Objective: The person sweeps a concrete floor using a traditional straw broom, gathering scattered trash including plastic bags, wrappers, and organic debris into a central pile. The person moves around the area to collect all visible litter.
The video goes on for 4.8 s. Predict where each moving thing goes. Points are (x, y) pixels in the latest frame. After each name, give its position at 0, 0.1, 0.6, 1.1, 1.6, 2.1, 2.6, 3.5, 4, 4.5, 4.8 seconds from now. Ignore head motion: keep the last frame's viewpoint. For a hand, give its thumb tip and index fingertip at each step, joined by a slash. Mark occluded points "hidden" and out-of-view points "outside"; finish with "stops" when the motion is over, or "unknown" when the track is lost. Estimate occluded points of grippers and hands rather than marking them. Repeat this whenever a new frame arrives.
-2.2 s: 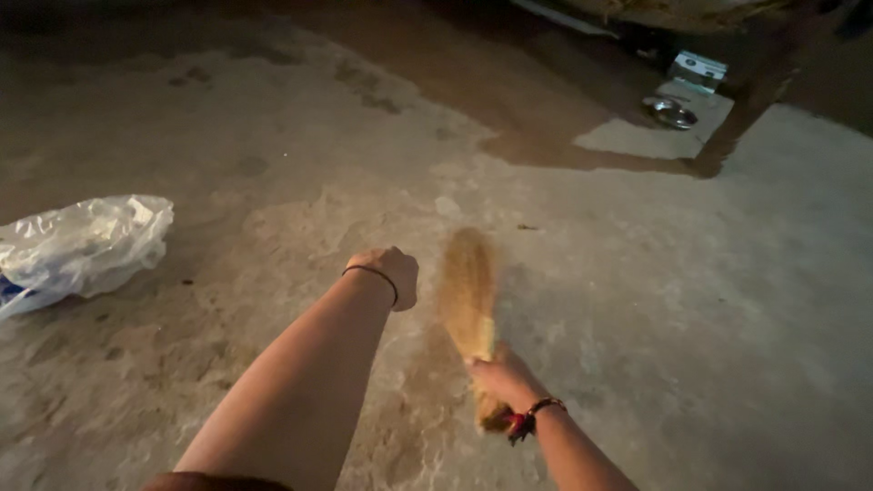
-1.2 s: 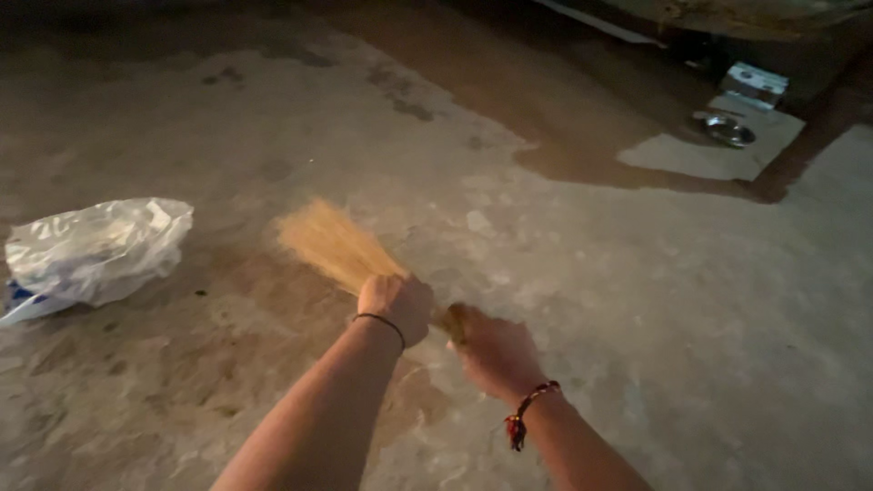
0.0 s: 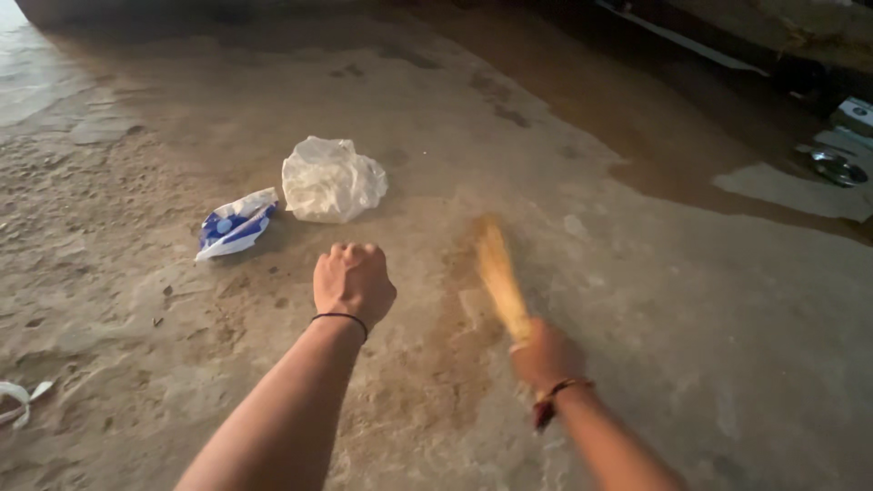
straw hand broom: (510, 303) (438, 312) (490, 245) (371, 326) (444, 407) (131, 401) (150, 439) (24, 378) (229, 350) (42, 477) (292, 425)
blue and white wrapper: (236, 225) (236, 225) (236, 225) (236, 225) (236, 225) outside outside stops
left hand: (377, 277)/(374, 270) (386, 292)/(381, 287) (393, 280)/(384, 261) (389, 348)/(393, 394) (426, 458)/(437, 447) (196, 396)/(225, 409) (162, 447)/(187, 461) (130, 431)/(93, 444) (295, 469)/(304, 470) outside outside
right hand: (515, 343)/(524, 327) (462, 359)/(467, 341) (511, 320)/(526, 295) (388, 373)/(412, 360) (523, 302)/(481, 306) (435, 319)/(430, 353) (427, 339)/(432, 360) (397, 330)/(393, 355) (406, 312)/(403, 332) (413, 359)/(418, 392) (406, 357)/(408, 374)

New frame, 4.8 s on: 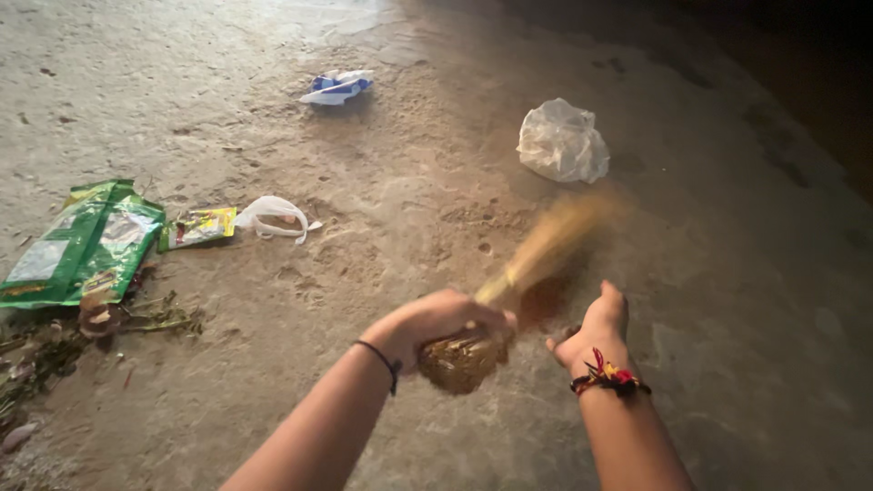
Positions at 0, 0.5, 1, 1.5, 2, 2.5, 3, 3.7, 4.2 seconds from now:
straw hand broom: (516, 280) (359, 202) (450, 268) (500, 341) (461, 267) (269, 210) (314, 241) (327, 227) (654, 283)
small twisted white plastic bag: (274, 217) (274, 217) (274, 217) (274, 217) (274, 217) (34, 228) (43, 229) stops
small yellow wrapper: (199, 226) (199, 226) (199, 226) (199, 226) (199, 226) (165, 222) (227, 227) stops
left hand: (492, 320)/(494, 333) (398, 223)/(401, 239) (460, 299)/(454, 320) (485, 358)/(480, 374) (457, 292)/(462, 315) (307, 221)/(318, 234) (337, 246)/(348, 256) (355, 242)/(363, 259) (419, 263)/(436, 286)
right hand: (607, 281)/(588, 306) (602, 277)/(605, 304) (639, 287)/(671, 318) (615, 243)/(674, 237) (564, 254)/(604, 241) (507, 268)/(535, 255) (521, 281)/(519, 282) (500, 274)/(488, 285) (598, 291)/(582, 303)

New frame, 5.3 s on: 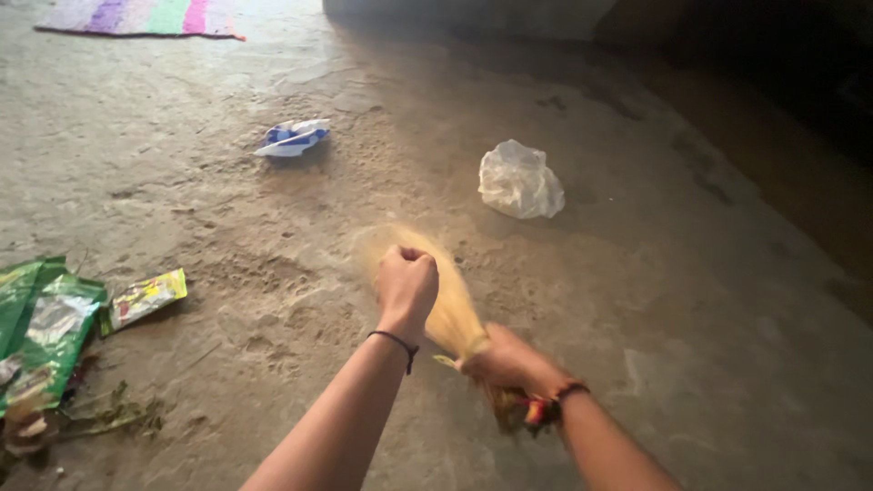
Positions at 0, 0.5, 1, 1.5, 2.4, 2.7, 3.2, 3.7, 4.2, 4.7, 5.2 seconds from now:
straw hand broom: (453, 321) (490, 214) (678, 236) (503, 248) (568, 203) (684, 264) (547, 219) (622, 249) (701, 192) (500, 200) (682, 169)
large translucent white plastic bag: (518, 180) (518, 180) (518, 180) (442, 168) (427, 158) stops
left hand: (423, 262)/(423, 261) (450, 200)/(441, 199) (506, 257)/(501, 253) (464, 247)/(451, 239) (441, 246)/(439, 244) (448, 247)/(446, 248) (508, 230)/(496, 215) (535, 218)/(529, 212) (558, 214)/(552, 212) (549, 226)/(542, 223) (595, 187)/(586, 181)
right hand: (456, 364)/(466, 352) (550, 234)/(542, 216) (698, 264)/(708, 264) (558, 253)/(550, 252) (628, 236)/(634, 233) (688, 279)/(690, 277) (608, 240)/(591, 227) (640, 274)/(641, 271) (740, 238)/(743, 224) (581, 250)/(572, 246) (725, 206)/(730, 205)

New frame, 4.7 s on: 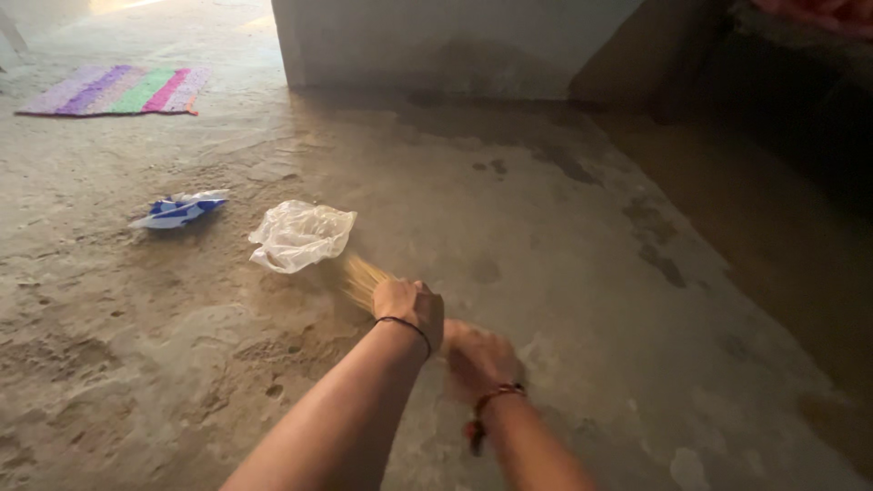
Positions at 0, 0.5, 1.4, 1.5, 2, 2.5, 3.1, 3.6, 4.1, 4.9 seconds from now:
straw hand broom: (371, 289) (570, 258) (515, 301) (428, 254) (699, 314) (438, 245) (529, 282) (435, 224) (309, 265) (380, 259)
large translucent white plastic bag: (301, 235) (301, 235) (301, 235) (301, 235) (301, 235) (301, 235) (301, 235) (225, 244) (205, 256) (213, 245)
left hand: (421, 322)/(420, 316) (478, 275)/(474, 266) (487, 266)/(486, 266) (483, 263)/(482, 254) (441, 254)/(441, 255) (430, 274)/(431, 277) (430, 289)/(433, 290) (395, 277)/(402, 274) (388, 275)/(386, 275) (423, 263)/(419, 265)
right hand: (465, 349)/(461, 341) (615, 307)/(630, 304) (528, 325)/(535, 334) (497, 320)/(498, 311) (681, 344)/(700, 348) (465, 285)/(469, 274) (541, 322)/(552, 318) (479, 268)/(488, 266) (388, 313)/(387, 303) (422, 311)/(434, 317)

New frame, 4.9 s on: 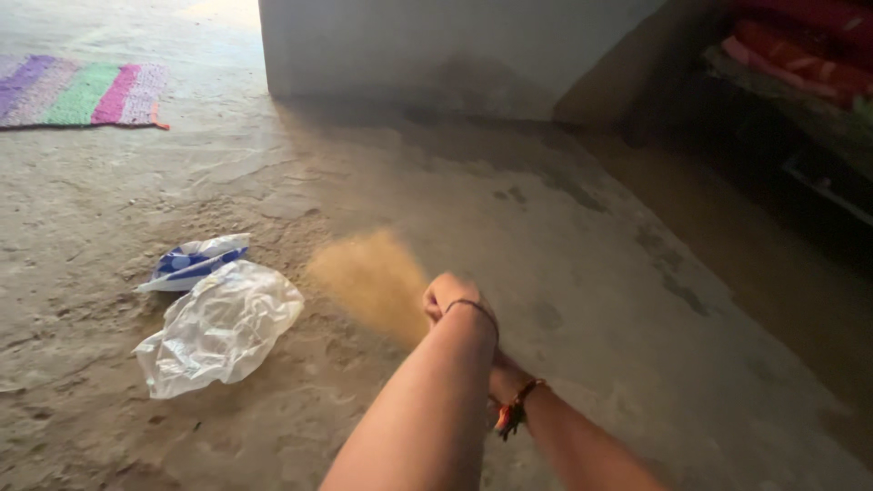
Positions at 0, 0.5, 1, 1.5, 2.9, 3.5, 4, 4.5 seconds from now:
straw hand broom: (398, 307) (407, 315) (510, 230) (385, 297) (474, 264) (497, 267) (670, 289) (527, 275)
left hand: (455, 316)/(450, 318) (409, 296)/(403, 300) (418, 298)/(402, 295) (348, 304)/(342, 300) (442, 259)/(435, 258) (458, 270)/(450, 263) (540, 240)/(532, 241) (448, 265)/(446, 267)
right hand: (451, 368)/(458, 371) (478, 345)/(500, 342) (520, 266)/(542, 253) (402, 336)/(408, 318) (465, 299)/(481, 296) (503, 313)/(516, 310) (667, 339)/(677, 349) (533, 300)/(534, 305)

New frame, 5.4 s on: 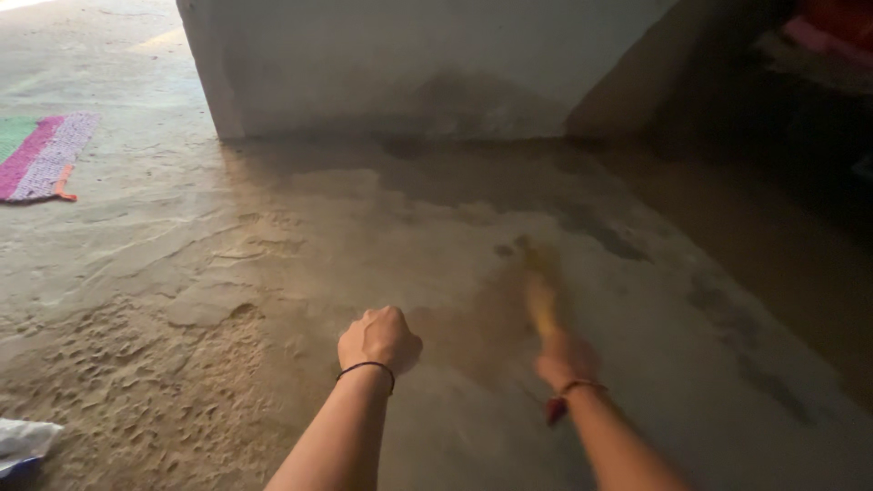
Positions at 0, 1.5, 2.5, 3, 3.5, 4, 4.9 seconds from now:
straw hand broom: (548, 316) (371, 292) (299, 369) (400, 390) (267, 318) (141, 343) (373, 322)
blue and white wrapper: (25, 447) (25, 447) (25, 447) (25, 447) (25, 447) outside outside
left hand: (402, 340)/(396, 339) (403, 319)/(403, 327) (318, 382)/(321, 394) (405, 393)/(414, 404) (299, 329)/(308, 337) (201, 345)/(206, 358) (368, 335)/(368, 344)
right hand: (546, 352)/(551, 346) (408, 360)/(414, 330) (412, 344)/(407, 348) (365, 335)/(363, 333) (349, 321)/(358, 326) (307, 343)/(326, 345) (291, 274)/(300, 277)

